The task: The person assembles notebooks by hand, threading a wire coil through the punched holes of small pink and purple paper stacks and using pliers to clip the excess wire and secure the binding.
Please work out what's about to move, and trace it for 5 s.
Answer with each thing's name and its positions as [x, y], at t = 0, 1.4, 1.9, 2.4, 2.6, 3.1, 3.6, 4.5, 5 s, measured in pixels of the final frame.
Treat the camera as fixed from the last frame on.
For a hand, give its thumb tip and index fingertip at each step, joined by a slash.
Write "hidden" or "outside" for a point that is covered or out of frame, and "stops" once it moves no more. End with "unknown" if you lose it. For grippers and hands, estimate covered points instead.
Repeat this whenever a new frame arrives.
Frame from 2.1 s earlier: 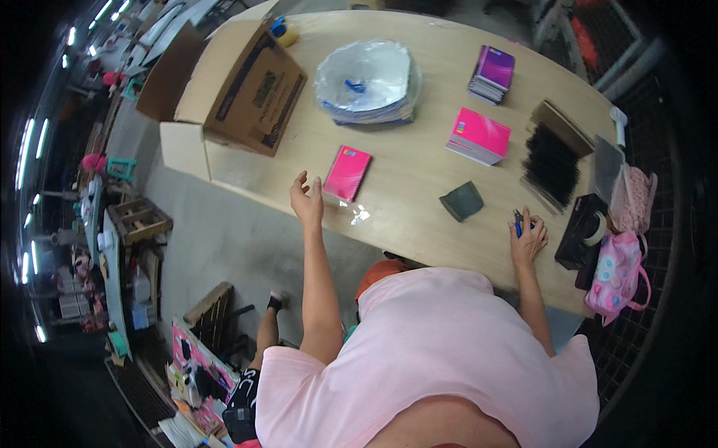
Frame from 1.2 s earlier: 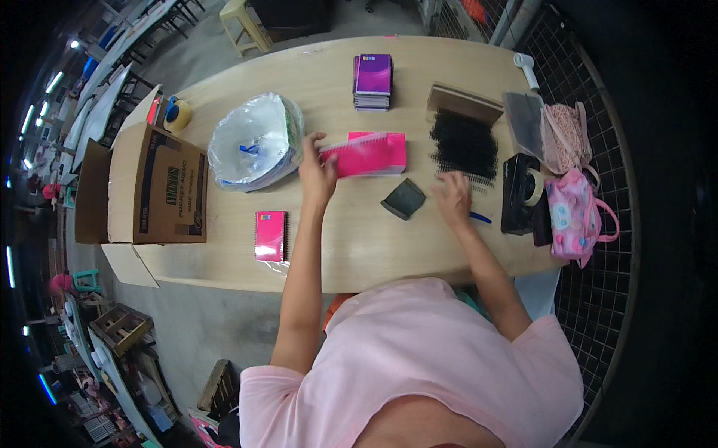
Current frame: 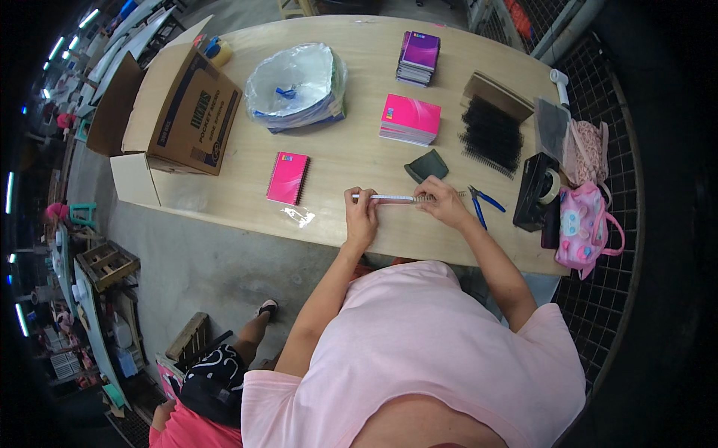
pink notebook: [388, 199] [386, 203] [385, 206] [390, 206] [386, 207] [389, 203] [392, 205] [392, 217] [371, 224]
black wire coil: [432, 198] [425, 220] [418, 214] [417, 210] [406, 210] [397, 200] [392, 200] [394, 202] [366, 206]
blue-handled pliers: [480, 202] [480, 202] [480, 202] [480, 202] [480, 202] [480, 202] [480, 202] [437, 184] [362, 196]
dark green pad: [426, 168] [418, 204] [409, 202] [403, 192] [398, 196] [388, 186] [375, 192] [397, 175] [397, 175]
left hand: [374, 199]/[374, 192] [391, 206]/[376, 193] [389, 213]/[377, 198] [386, 206]/[376, 193] [365, 202]/[364, 196] [368, 202]/[365, 192] [370, 201]/[361, 185] [370, 204]/[351, 175] [350, 208]/[329, 185]
right hand: [420, 202]/[417, 193] [428, 204]/[419, 198] [417, 211]/[410, 201] [407, 200]/[404, 187] [404, 207]/[399, 193] [396, 191]/[394, 181] [390, 195]/[385, 189] [425, 192]/[433, 174] [359, 205]/[366, 182]

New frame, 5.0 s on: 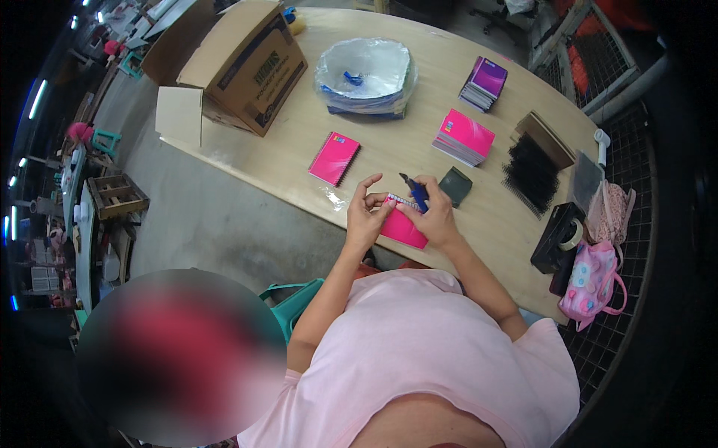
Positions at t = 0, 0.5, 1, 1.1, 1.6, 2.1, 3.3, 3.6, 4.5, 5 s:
pink notebook: [404, 224] [398, 232] [394, 219] [383, 196] [396, 217] [390, 230] [388, 227] [389, 227] [382, 107] [390, 196]
black wire coil: [408, 205] [409, 219] [403, 204] [388, 185] [405, 194] [405, 222] [402, 218] [404, 220] [386, 88] [383, 195]
blue-handled pliers: [417, 192] [403, 190] [401, 192] [429, 176] [422, 196] [413, 186] [416, 176] [411, 178] [478, 201] [423, 181]
left hand: [393, 202]/[378, 176] [385, 205]/[372, 178] [380, 194]/[366, 171] [376, 193]/[364, 175] [392, 188]/[387, 175] [386, 199]/[393, 177] [386, 198]/[389, 177] [388, 196]/[389, 176] [362, 88]/[362, 74] [378, 163]/[381, 147]
right hand: [404, 202]/[416, 182] [417, 191]/[403, 179] [413, 205]/[412, 185] [422, 188]/[430, 172] [402, 217]/[411, 199] [417, 198]/[419, 175] [426, 184]/[421, 163] [423, 186]/[413, 163] [463, 207]/[470, 199] [401, 198]/[407, 188]

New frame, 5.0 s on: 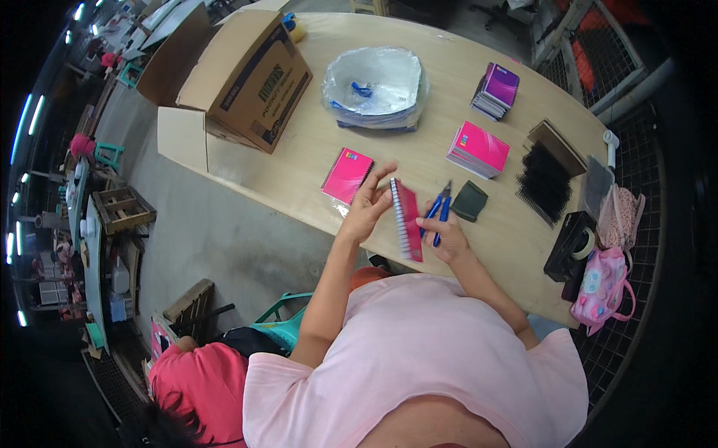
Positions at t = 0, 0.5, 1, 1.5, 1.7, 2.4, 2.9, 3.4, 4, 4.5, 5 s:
pink notebook: [407, 221] [337, 175] [345, 178] [340, 173] [347, 174] stops
black wire coil: [399, 220] hidden hidden hidden hidden [353, 195] stops
blue-handled pliers: [441, 206] [477, 213] [506, 229] [503, 227] [500, 229] [508, 206] [508, 206] [508, 206] [508, 206] [508, 206] hidden
teal plastic stool: hidden hidden hidden hidden hidden [477, 376] [445, 357] [430, 359] [350, 340] stops
left hand: [394, 188]/[394, 168] [324, 159]/[316, 147] [333, 163]/[332, 153] [329, 161]/[321, 145] [372, 180]/[358, 157] [433, 288]/[462, 260] [433, 275]/[464, 258] [442, 279]/[471, 267] [379, 287]/[419, 273] [395, 298]/[407, 278] [318, 280]/[315, 282]
right hand: [418, 220]/[423, 209] [462, 212]/[477, 200] [501, 232]/[516, 222] [499, 235]/[517, 222] [497, 239]/[516, 228] [458, 312]/[468, 314] [424, 376]/[408, 384] [397, 369]/[391, 359] [487, 284]/[513, 288] [492, 253]/[519, 237] [449, 172]/[459, 147]

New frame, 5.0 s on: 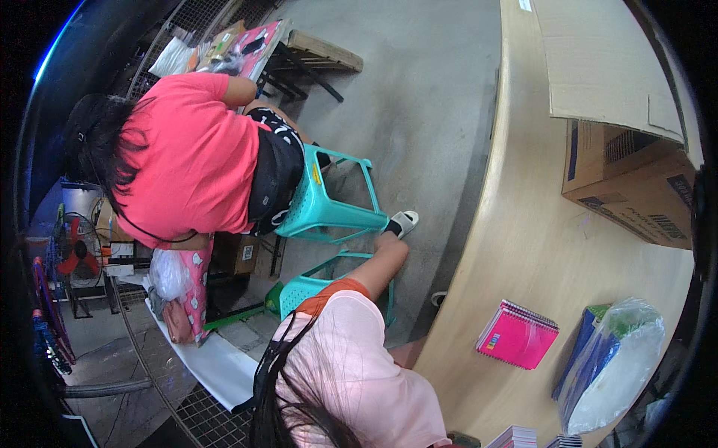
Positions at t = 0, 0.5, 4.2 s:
left hand: [392, 236]/[388, 230] [405, 239]/[402, 237] [133, 334]/[123, 364]

